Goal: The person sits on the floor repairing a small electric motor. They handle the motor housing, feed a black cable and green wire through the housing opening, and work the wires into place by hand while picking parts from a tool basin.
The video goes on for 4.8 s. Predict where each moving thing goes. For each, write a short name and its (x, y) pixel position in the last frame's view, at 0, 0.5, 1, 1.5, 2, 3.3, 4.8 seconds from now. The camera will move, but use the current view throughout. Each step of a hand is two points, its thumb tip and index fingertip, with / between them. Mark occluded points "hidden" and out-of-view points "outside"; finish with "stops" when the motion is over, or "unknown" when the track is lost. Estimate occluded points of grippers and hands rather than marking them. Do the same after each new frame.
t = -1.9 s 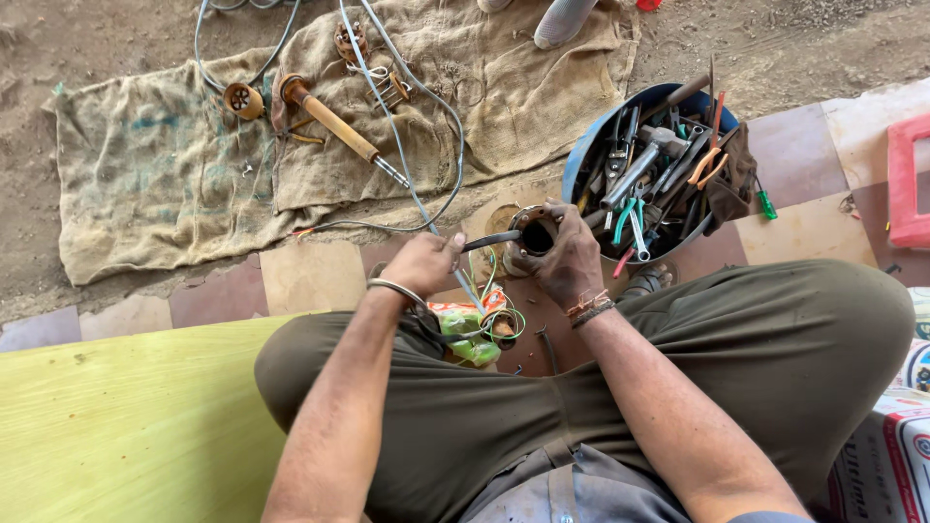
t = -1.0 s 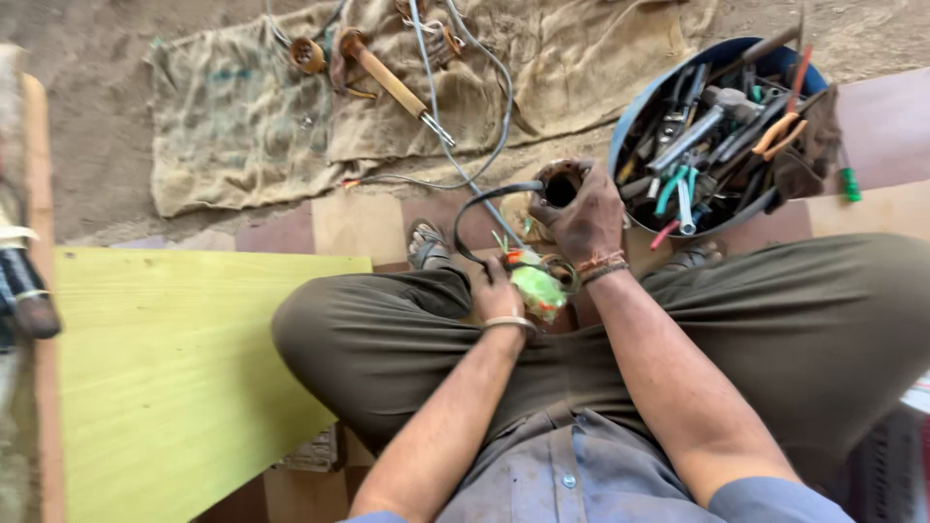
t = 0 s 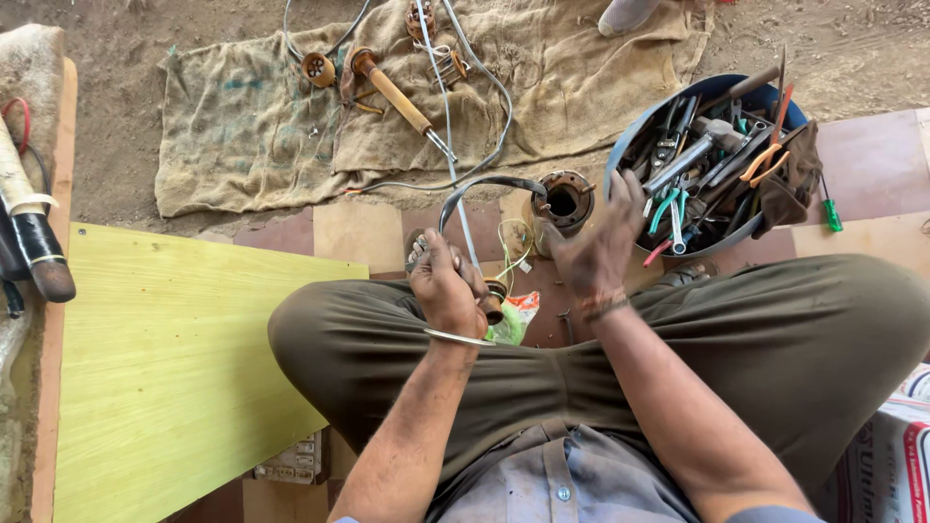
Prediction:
flat black cable: (453, 196) (460, 172) (457, 171) (460, 164) (443, 158) (478, 17) (465, 135)
rusty brass motor end cap: (491, 302) (506, 283) (506, 276) (503, 279) (497, 283) (400, 229) hidden
left hand: (426, 231)/(449, 267) (427, 185)/(440, 226) (426, 189)/(435, 236) (427, 178)/(434, 221) (406, 158)/(412, 196) (503, 190)/(442, 140) (504, 112)/(527, 139)
right hand: (541, 219)/(595, 180) (532, 277)/(521, 257) (518, 303)/(514, 299) (513, 273)/(521, 245) (500, 259)/(493, 258) (425, 221)/(415, 224) (466, 204)/(462, 211)

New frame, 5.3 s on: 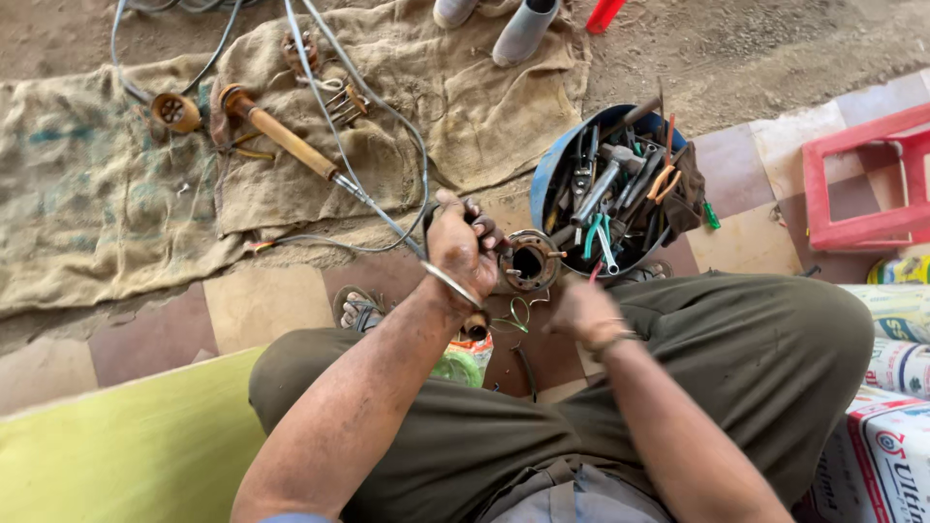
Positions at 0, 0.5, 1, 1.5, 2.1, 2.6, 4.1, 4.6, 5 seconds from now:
flat black cable: (432, 216) (432, 215) (433, 220) (430, 225) (425, 212) (430, 216) (440, 197) (431, 206) (428, 217)
left hand: (441, 191)/(472, 212) (443, 192)/(469, 210) (431, 198)/(464, 215) (427, 201)/(461, 216) (424, 194)/(458, 208) (430, 196)/(460, 212) (452, 169)/(480, 201) (450, 176)/(476, 210) (443, 185)/(472, 219)
right hand: (544, 330)/(565, 294) (557, 303)/(576, 250) (503, 300)/(543, 230) (504, 276)/(525, 238) (506, 272)/(521, 238) (503, 277)/(520, 238) (516, 253)/(530, 201) (506, 260)/(538, 228) (499, 256)/(543, 234)

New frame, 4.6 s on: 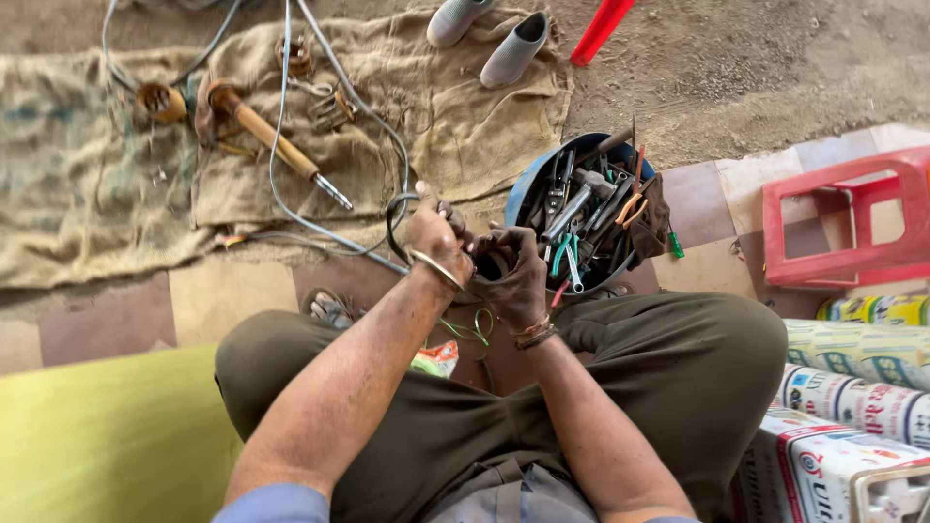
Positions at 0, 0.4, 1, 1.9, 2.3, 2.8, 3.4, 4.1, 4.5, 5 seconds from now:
flat black cable: (395, 211) (391, 221) (387, 218) (446, 245) (670, 283) (442, 280) (418, 270) (384, 255) hidden hidden
left hand: (418, 185)/(440, 218) (410, 193)/(436, 227) (404, 195)/(429, 223) (439, 231)/(409, 242) outside (450, 255)/(436, 255) (472, 246)/(457, 245) (471, 247)/(459, 250) (468, 255)/(452, 254) (468, 257)/(454, 257)
right hand: (465, 268)/(496, 239) (457, 264)/(500, 246) (462, 266)/(493, 244) (453, 275)/(489, 247) (458, 270)/(490, 241) (484, 277)/(501, 242) (472, 264)/(488, 231) (466, 274)/(482, 238) (463, 272)/(479, 245) (463, 280)/(481, 247)

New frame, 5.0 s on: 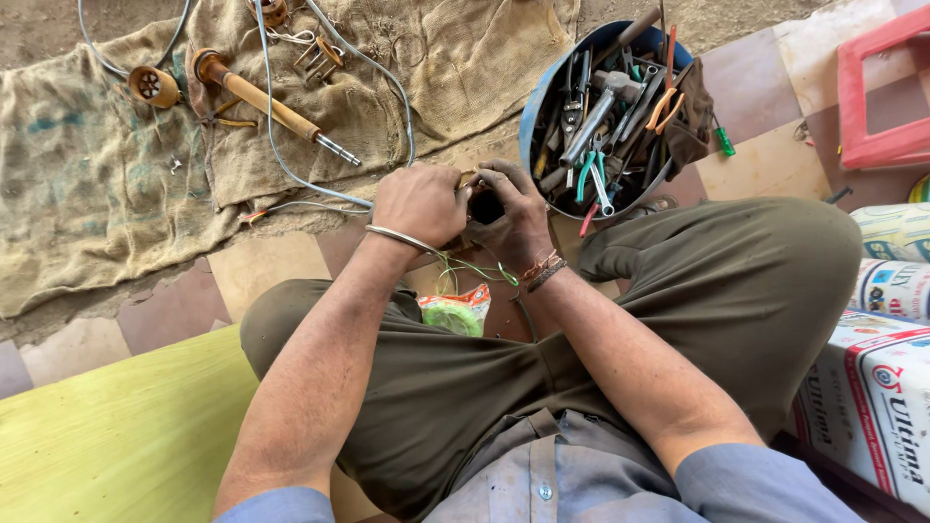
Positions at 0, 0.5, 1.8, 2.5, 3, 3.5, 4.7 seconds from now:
flat black cable: hidden hidden (383, 165) (390, 156) (378, 161) (377, 164) (377, 220)
left hand: (467, 191)/(452, 193) (467, 191)/(451, 193) (466, 190)/(457, 187) (446, 200)/(448, 202) (448, 194)/(452, 193) (450, 192)/(456, 192) (458, 221)/(454, 198)
right hand: (467, 216)/(478, 177) (467, 217)/(477, 182) (466, 223)/(468, 168) (481, 223)/(463, 190) (457, 217)/(473, 179) (462, 220)/(477, 184) (518, 219)/(522, 179)

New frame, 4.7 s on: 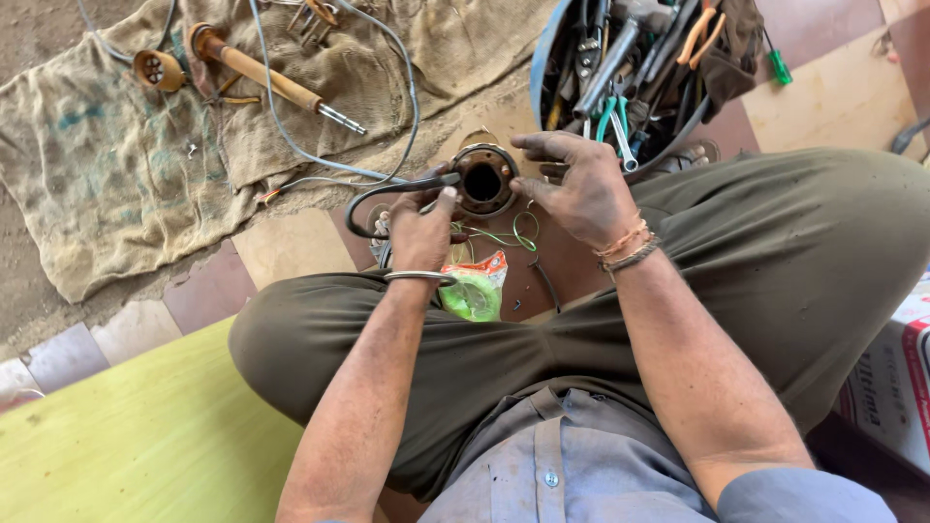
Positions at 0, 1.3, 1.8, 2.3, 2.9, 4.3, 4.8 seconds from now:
cylindrical metal motor housing: (482, 179) (474, 181) (452, 181) (448, 163) (449, 168) (469, 182) (473, 183)
left hand: (451, 191)/(447, 165) (461, 170)/(473, 130) (465, 213)/(450, 191) (456, 218)/(451, 187) (454, 217)/(452, 186) (456, 211)/(460, 186) (459, 207)/(466, 194)
right hand: (510, 187)/(511, 141) (503, 159)/(479, 125) (515, 180)/(490, 159) (522, 181)/(496, 160) (521, 181)/(496, 158) (506, 170)/(512, 152) (504, 160)/(521, 141)

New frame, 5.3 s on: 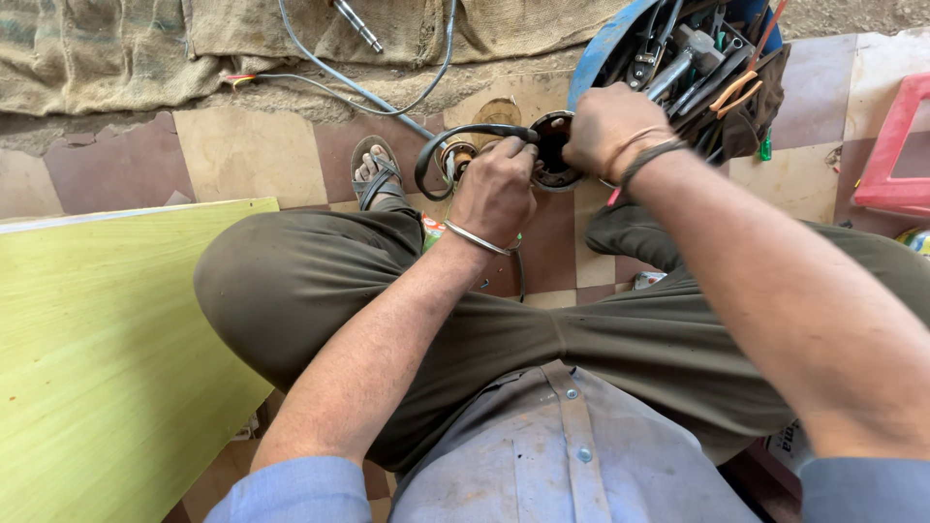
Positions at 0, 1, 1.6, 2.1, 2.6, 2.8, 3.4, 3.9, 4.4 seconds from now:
flat black cable: (433, 144) (507, 77) (559, 129) (548, 92) (511, 89) stops
rusty brass motor end cap: (459, 160) (459, 160) (492, 117) (526, 114) (512, 115) stops
right hand: (568, 151)/(595, 132) (540, 62)/(549, 86) (636, 39)/(634, 88) (621, 26)/(613, 75) (591, 98)/(569, 80) (595, 165)/(555, 112) (590, 158)/(557, 116) (607, 156)/(607, 146) (585, 153)/(554, 111)

